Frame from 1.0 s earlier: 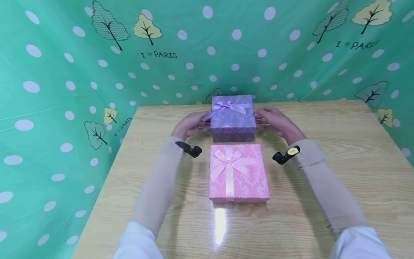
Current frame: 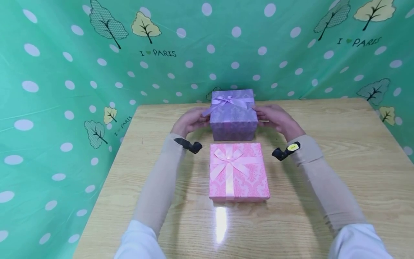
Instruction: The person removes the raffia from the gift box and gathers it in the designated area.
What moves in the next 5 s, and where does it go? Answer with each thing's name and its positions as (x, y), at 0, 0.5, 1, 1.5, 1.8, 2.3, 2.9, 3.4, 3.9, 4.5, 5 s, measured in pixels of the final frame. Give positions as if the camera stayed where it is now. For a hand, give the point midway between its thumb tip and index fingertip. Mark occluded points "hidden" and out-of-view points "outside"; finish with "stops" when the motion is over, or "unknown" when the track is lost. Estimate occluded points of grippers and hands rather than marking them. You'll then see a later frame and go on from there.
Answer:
purple gift box lid with bow: (234, 107) (230, 90) (217, 81) (199, 99) (185, 102) (171, 109) (168, 120) (169, 125) stops
left hand: (209, 112) (203, 93) (189, 79) (172, 91) (162, 98) (152, 107) (152, 118) (152, 122) (151, 124) (165, 100) (191, 100)
right hand: (251, 108) (251, 90) (243, 80) (223, 90) (208, 95) (193, 104) (188, 119) (188, 126) (185, 118) (198, 93) (222, 92)

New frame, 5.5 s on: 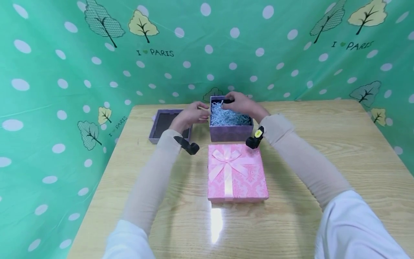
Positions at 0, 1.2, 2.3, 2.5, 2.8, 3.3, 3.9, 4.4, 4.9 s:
clump of light blue raffia: (228, 116) (225, 112) (232, 111) (234, 109) (236, 103) (248, 94) (279, 90) (307, 94) (317, 108)
right hand: (221, 101) (221, 115) (225, 103) (229, 98) (234, 90) (251, 80) (288, 76) (326, 81) (333, 94)

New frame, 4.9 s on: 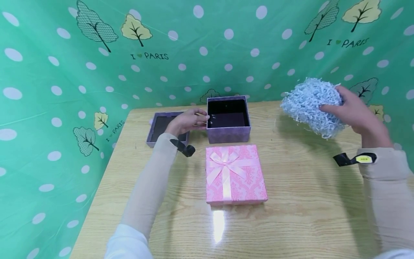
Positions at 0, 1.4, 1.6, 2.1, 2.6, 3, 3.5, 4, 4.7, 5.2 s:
clump of light blue raffia: (313, 107) (299, 124) (304, 124) stops
left hand: (205, 116) (199, 115) (196, 120) (199, 146) (205, 165) stops
right hand: (329, 93) (304, 107) (293, 109) (264, 138) (256, 161) (257, 165) (257, 166) (254, 167) (256, 166) (257, 163)

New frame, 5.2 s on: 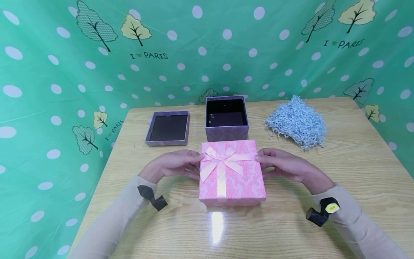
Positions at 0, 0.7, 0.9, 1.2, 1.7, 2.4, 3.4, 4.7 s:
pink gift box lid with bow: (231, 170) (226, 145) (225, 135) (220, 118) (212, 117) (195, 121) (158, 147) (151, 171)
left hand: (203, 163) (194, 135) (193, 126) (190, 117) (177, 111) (162, 122) (125, 145) (122, 168)
right hand: (255, 161) (252, 138) (251, 130) (247, 117) (239, 117) (222, 115) (180, 145) (169, 170)

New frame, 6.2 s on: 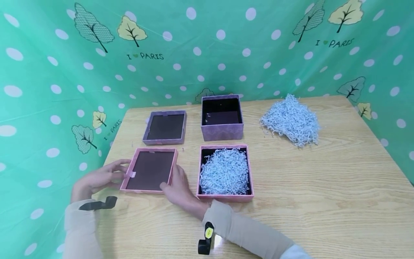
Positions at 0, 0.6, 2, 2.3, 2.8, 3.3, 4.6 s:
clump of light blue raffia: (224, 173) (224, 173) (224, 173) (213, 173) (212, 174) (213, 175) (216, 157)
left hand: (125, 170) (134, 150) (200, 153) stops
right hand: (163, 172) (151, 163) (213, 157) (213, 166) (209, 172) (211, 177) (226, 156)

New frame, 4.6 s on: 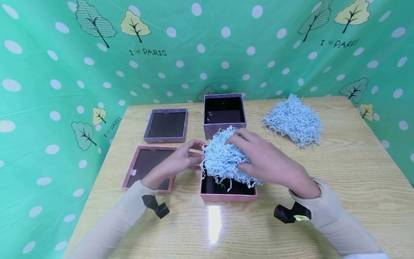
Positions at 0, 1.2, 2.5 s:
clump of light blue raffia: (227, 158) (307, 141) (311, 168)
right hand: (231, 155) (316, 135) (314, 159)

